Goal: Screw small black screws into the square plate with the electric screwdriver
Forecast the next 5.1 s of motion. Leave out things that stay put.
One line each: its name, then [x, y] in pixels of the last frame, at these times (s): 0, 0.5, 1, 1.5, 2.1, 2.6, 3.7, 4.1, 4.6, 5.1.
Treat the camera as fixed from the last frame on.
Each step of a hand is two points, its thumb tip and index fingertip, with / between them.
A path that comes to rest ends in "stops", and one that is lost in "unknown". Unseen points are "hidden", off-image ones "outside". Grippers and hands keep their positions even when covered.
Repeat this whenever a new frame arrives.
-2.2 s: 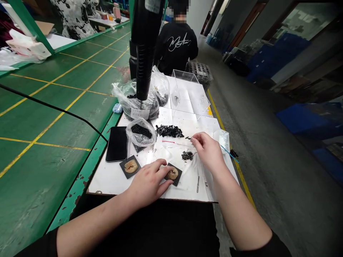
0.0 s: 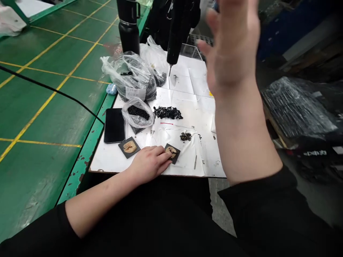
black electric screwdriver: [178, 29] [195, 39] [208, 48] [218, 54] stops
small black screw: hidden hidden hidden hidden [186, 140] [185, 145] [173, 153] stops

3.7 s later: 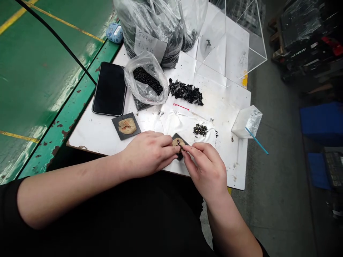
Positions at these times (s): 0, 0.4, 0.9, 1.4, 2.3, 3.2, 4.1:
black electric screwdriver: outside outside outside outside outside [268, 101] [296, 153]
left hand: [178, 157]/[179, 149] [176, 157]/[178, 150] [177, 157]/[178, 150] [177, 156]/[180, 149] [174, 154]/[175, 147] [175, 154]/[172, 149] [177, 151]/[178, 145]

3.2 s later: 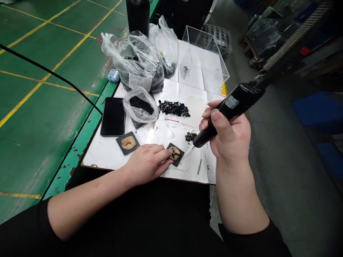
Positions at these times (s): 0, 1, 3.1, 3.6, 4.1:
black electric screwdriver: [230, 109] [232, 143] hidden [246, 119] outside
small black plastic part: [175, 153] [174, 154] [178, 155] [179, 163] [180, 176]
left hand: [171, 161]/[169, 158] [172, 158]/[173, 153] [172, 161]/[177, 159] [170, 161]/[177, 158] [156, 150]/[158, 157]
right hand: [211, 112]/[214, 106] [272, 140]/[231, 127] unknown

